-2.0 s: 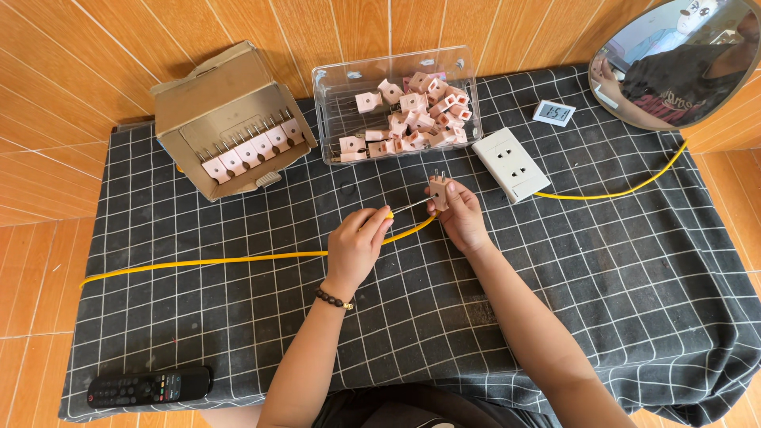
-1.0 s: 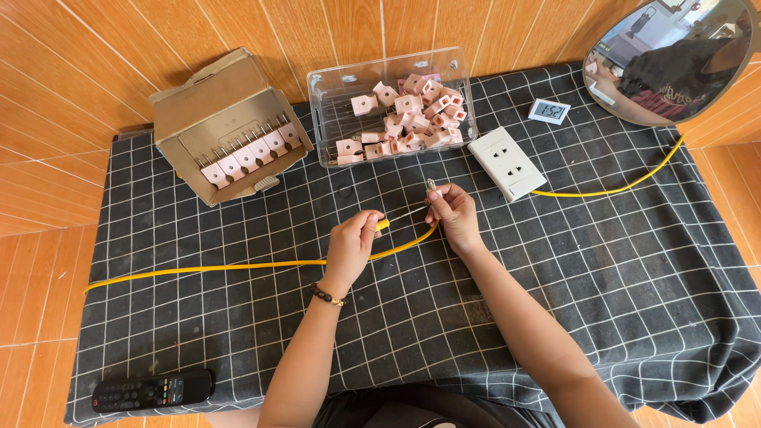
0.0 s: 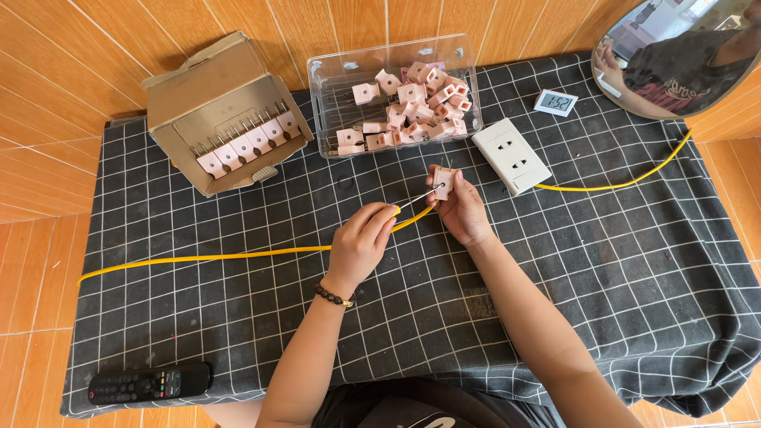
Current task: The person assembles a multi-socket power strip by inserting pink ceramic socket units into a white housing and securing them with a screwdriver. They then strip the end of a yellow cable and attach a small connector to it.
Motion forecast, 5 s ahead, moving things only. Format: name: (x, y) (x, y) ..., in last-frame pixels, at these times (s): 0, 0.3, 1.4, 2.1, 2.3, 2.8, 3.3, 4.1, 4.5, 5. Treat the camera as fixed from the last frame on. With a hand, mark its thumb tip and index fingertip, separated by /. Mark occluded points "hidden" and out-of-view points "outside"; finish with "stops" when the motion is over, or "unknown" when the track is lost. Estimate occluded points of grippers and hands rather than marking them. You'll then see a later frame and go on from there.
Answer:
left hand: (392, 218)/(395, 210) (391, 218)/(394, 209) (373, 206)/(384, 215) (378, 205)/(383, 205) (391, 216)/(389, 197) (388, 214)/(389, 200) (379, 207)/(386, 208) (377, 206)/(384, 209) (387, 212)/(390, 206) (379, 207)/(384, 208)
right hand: (458, 172)/(431, 166) (454, 173)/(430, 167) (439, 187)/(436, 188) (436, 187)/(434, 188) (438, 185)/(435, 187) (438, 185)/(435, 185) stops

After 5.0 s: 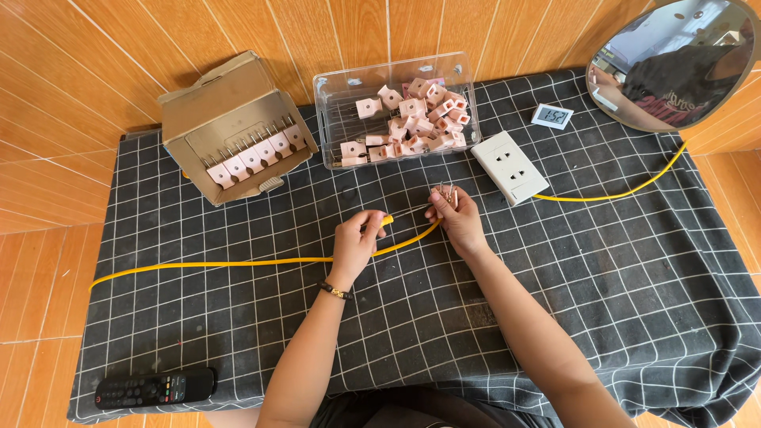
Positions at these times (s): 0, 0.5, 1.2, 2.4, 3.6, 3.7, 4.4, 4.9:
yellow-handled screwdriver: (390, 219) (392, 221) (391, 229) (402, 242) (369, 216) stops
pink plug housing half: (452, 197) (444, 200) (457, 187) (452, 180) stops
pink plug housing half: (438, 195) (426, 196) (408, 186) stops
left hand: (379, 214)/(384, 216) (381, 215)/(388, 216) (392, 234)/(385, 225) (398, 244)/(398, 233) (365, 219)/(370, 211) (365, 220)/(372, 212) (363, 221)/(370, 212) (362, 214)/(370, 211)
right hand: (433, 192)/(434, 189) (449, 186)/(434, 178) (464, 180)/(460, 161) (446, 188)/(447, 178) (425, 197)/(420, 196) (424, 198)/(418, 196) (422, 201)/(417, 200) (418, 206)/(416, 204)

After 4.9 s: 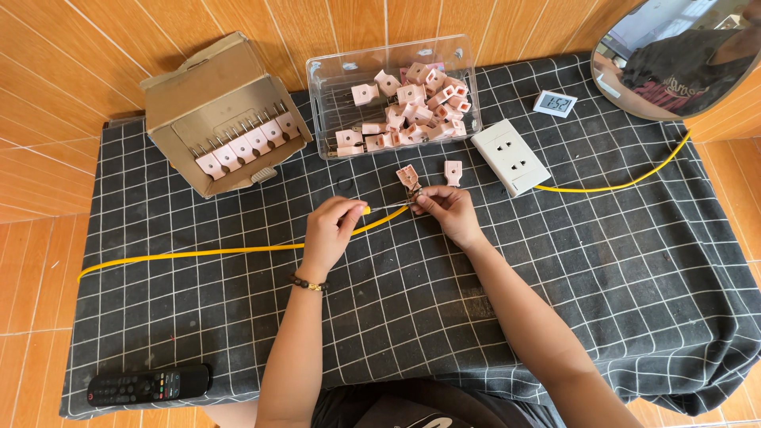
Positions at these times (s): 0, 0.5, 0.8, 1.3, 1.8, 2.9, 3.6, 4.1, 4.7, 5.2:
yellow-handled screwdriver: (367, 210) (371, 213) (366, 213) (384, 234) (390, 242) (372, 212) (373, 214) (370, 216) (383, 224) (381, 220)
left hand: (361, 206)/(368, 203) (362, 203)/(368, 218) (365, 219)/(365, 208) (380, 233)/(382, 222) (386, 239)/(389, 229) (368, 216)/(374, 206) (374, 213)/(375, 212) (370, 227)/(371, 215) (381, 228)/(382, 217) (383, 221)/(386, 210)

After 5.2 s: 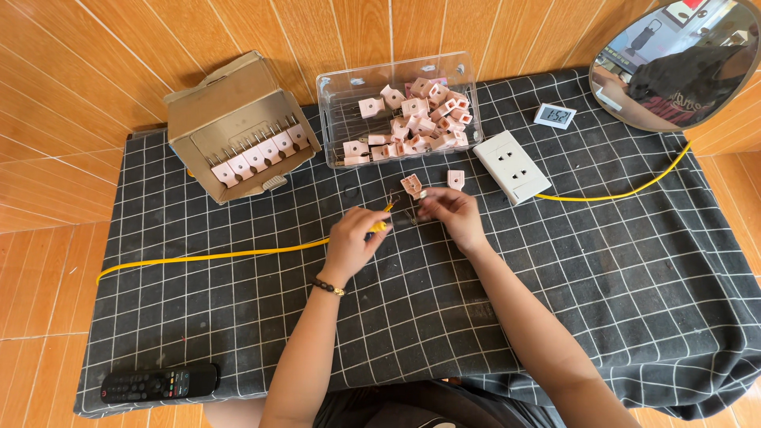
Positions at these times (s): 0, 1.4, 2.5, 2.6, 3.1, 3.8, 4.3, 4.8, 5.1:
yellow-handled screwdriver: (384, 226) (398, 237) (391, 229) (391, 230) (380, 213) (393, 218) stops
pink plug housing half: (455, 178) (452, 179) (416, 224) (416, 224) (437, 200) stops
left hand: (386, 227)/(389, 217) (395, 236)/(401, 230) (389, 227)/(395, 221) (390, 227)/(395, 221) (381, 220)/(374, 200) (390, 226)/(389, 216) (388, 223)/(395, 216) (387, 222)/(393, 209) (386, 222)/(389, 205)
right hand: (425, 200)/(423, 191) (443, 184)/(458, 165) (409, 224)/(403, 216) (409, 224)/(403, 217) (431, 196)/(430, 188) (434, 196)/(441, 190) stops

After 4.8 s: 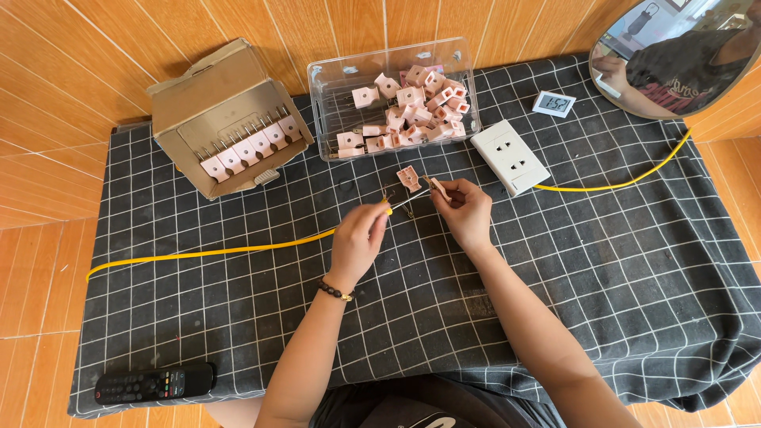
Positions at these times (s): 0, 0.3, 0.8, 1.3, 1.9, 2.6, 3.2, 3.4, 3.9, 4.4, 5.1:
yellow-handled screwdriver: (389, 212) (390, 212) (390, 212) (376, 209) (377, 210) (389, 222) (387, 227) (388, 227) (390, 230) (392, 234) (371, 213)
pink plug housing half: (439, 189) (439, 188) (437, 188) (427, 200) (421, 203) (421, 205) (407, 217) (408, 219) (407, 221) (409, 229) (421, 208)
metal plug prong: (408, 212) (408, 212) (408, 212) (408, 212) hidden hidden (397, 222) (398, 221) (399, 224) (402, 222) (431, 192)
left hand: (384, 215)/(390, 202) (383, 216)/(386, 198) (386, 218)/(389, 207) (370, 210)/(375, 204) (370, 209)/(377, 205) (389, 220)/(394, 210) (384, 219)/(393, 216) (385, 222)/(394, 218) (384, 223)/(394, 219) (387, 226)/(397, 221) (377, 216)/(379, 201)
right hand: (431, 193)/(438, 186) (433, 193)/(439, 185) (431, 193)/(437, 188) (429, 195)/(420, 202) (423, 197)/(415, 205) (422, 200)/(412, 207) (405, 218)/(400, 221) (403, 220)/(398, 223) (402, 226)/(399, 226) (402, 232)/(399, 234) (419, 208)/(409, 208)

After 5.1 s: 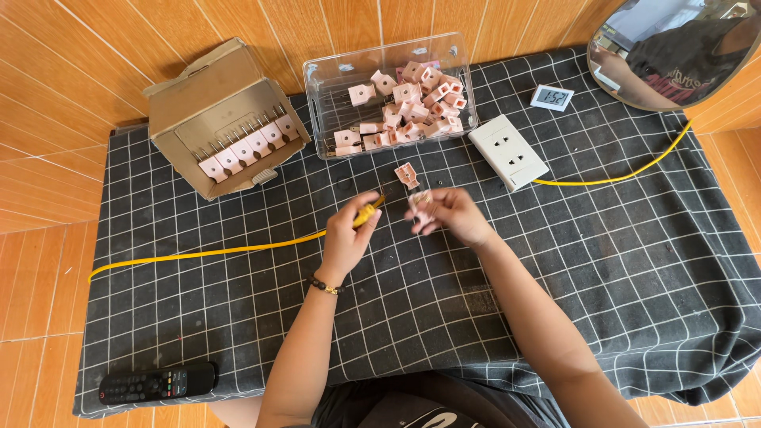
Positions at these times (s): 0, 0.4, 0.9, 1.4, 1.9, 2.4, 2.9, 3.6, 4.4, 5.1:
yellow-handled screwdriver: (370, 210) (382, 206) (385, 209) (385, 208) (380, 206) (380, 210) (383, 209) (384, 214) (413, 254) (388, 249)
pink plug housing half: (420, 204) (440, 181) (436, 182) (435, 180) (435, 180) (432, 183) (434, 183) (433, 184) (409, 193) (421, 196)
pink plug housing half: (405, 175) (405, 175) (405, 175) (405, 175) (405, 175) (405, 175) (405, 175) (405, 175) (405, 175) (405, 201)
metal plug prong: (429, 188) (445, 172) (440, 175) (438, 174) (436, 174) hidden hidden hidden (403, 191) (417, 189)
left hand: (375, 213)/(377, 198) (380, 215)/(380, 202) (385, 217)/(386, 206) (381, 214)/(383, 206) (376, 208)/(377, 203) (370, 205)/(376, 210) (380, 211)/(380, 204) (376, 213)/(371, 195) (412, 246)/(414, 245) (391, 233)/(399, 231)
right hand: (417, 204)/(408, 204) (435, 181)/(430, 175) (431, 185)/(431, 176) (429, 185)/(430, 174) (428, 183)/(429, 175) (425, 186)/(427, 177) (427, 187)/(430, 177) (427, 188)/(428, 179) (407, 201)/(410, 189) (417, 203)/(419, 197)

